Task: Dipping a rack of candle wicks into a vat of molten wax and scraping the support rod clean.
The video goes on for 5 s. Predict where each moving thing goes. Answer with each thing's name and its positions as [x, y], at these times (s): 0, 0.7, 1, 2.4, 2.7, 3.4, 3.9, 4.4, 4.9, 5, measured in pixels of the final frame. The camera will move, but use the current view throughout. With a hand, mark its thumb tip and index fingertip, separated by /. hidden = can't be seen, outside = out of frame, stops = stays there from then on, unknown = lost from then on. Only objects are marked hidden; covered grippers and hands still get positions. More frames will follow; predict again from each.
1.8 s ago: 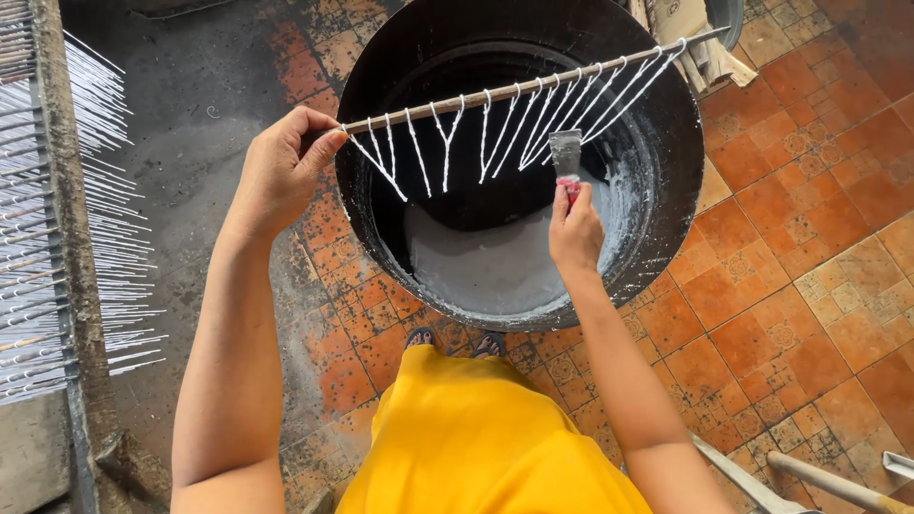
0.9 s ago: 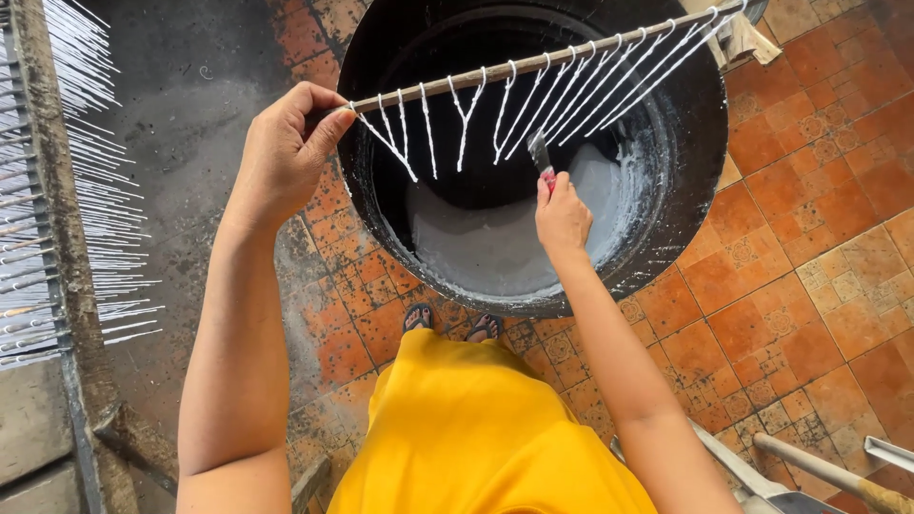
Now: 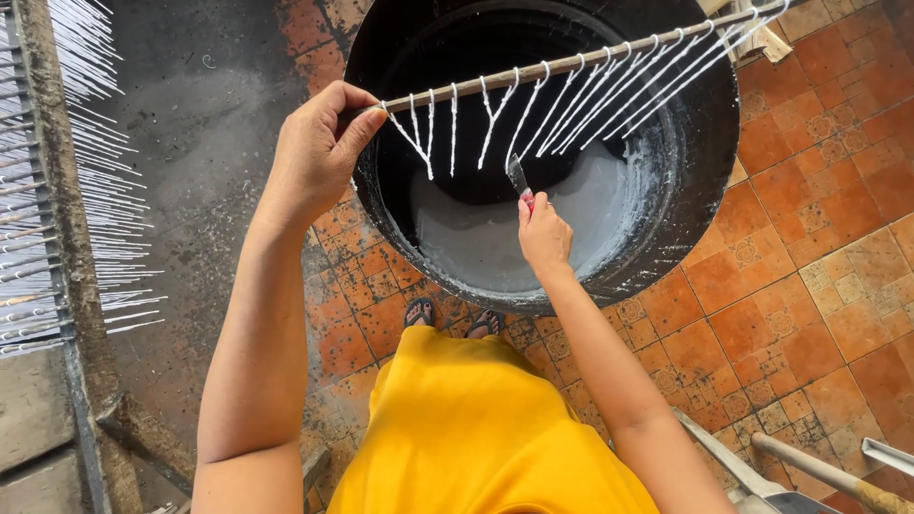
wooden rod with hanging white candle wicks: [574, 63] [600, 66] [604, 67] [587, 63] [603, 69] [615, 81] [627, 101] [652, 107] stops
metal scraper with red and wooden handle: [526, 196] [546, 182] [515, 172] [482, 225] [509, 187] [516, 183] [502, 230] [473, 227] [499, 264] [522, 254]
left hand: [377, 113]/[380, 119] [397, 120]/[399, 126] [397, 127]/[399, 132] [394, 131]/[395, 140] [398, 135]/[400, 137] [402, 149]/[402, 149] [421, 163]/[422, 164] [441, 172]/[442, 170] [439, 167]/[439, 167] [434, 166]/[434, 166]
right hand: [523, 203]/[535, 213] [543, 199]/[538, 199] [510, 187]/[525, 195] [483, 236]/[496, 244] [505, 201]/[519, 205] [512, 199]/[526, 204] [500, 246]/[511, 251] [470, 240]/[486, 242] [496, 272]/[511, 273] [516, 264]/[531, 270]

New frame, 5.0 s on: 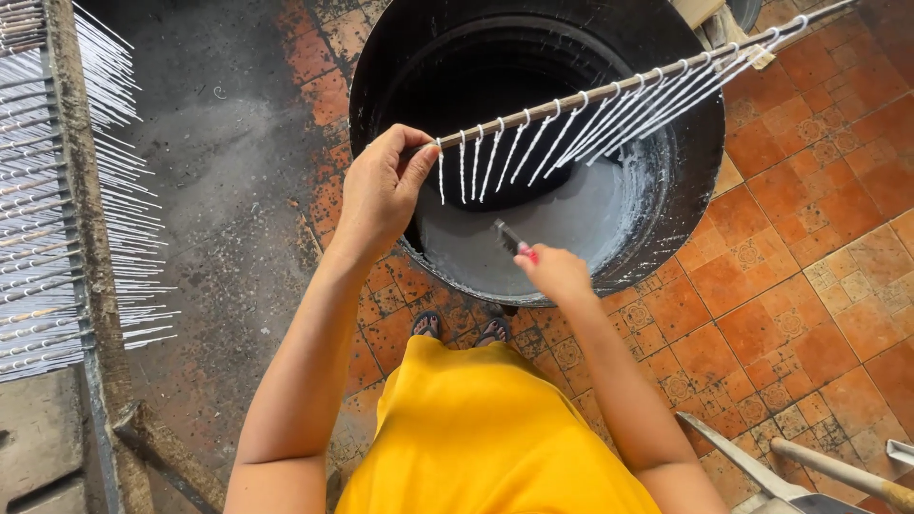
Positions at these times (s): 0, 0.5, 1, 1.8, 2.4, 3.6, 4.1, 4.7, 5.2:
wooden rod with hanging white candle wicks: [628, 84] [611, 77] [615, 89] [601, 105] [603, 105] [413, 55] outside outside outside
metal scraper with red and wooden handle: [521, 250] [578, 185] [594, 220] [776, 110] [781, 110] [779, 41] [210, 193] [69, 356] outside
left hand: [433, 148]/[433, 151] [420, 144]/[422, 145] [419, 139]/[420, 142] [412, 148]/[413, 151] [416, 149]/[414, 149] [185, 209]/[187, 209] outside outside outside
right hand: [516, 259]/[531, 265] [570, 191]/[584, 202] [584, 255]/[604, 256] [724, 118]/[776, 61] [730, 115]/[745, 79] [735, 16]/[739, 15] [199, 213]/[210, 187] [54, 372]/[86, 357] outside

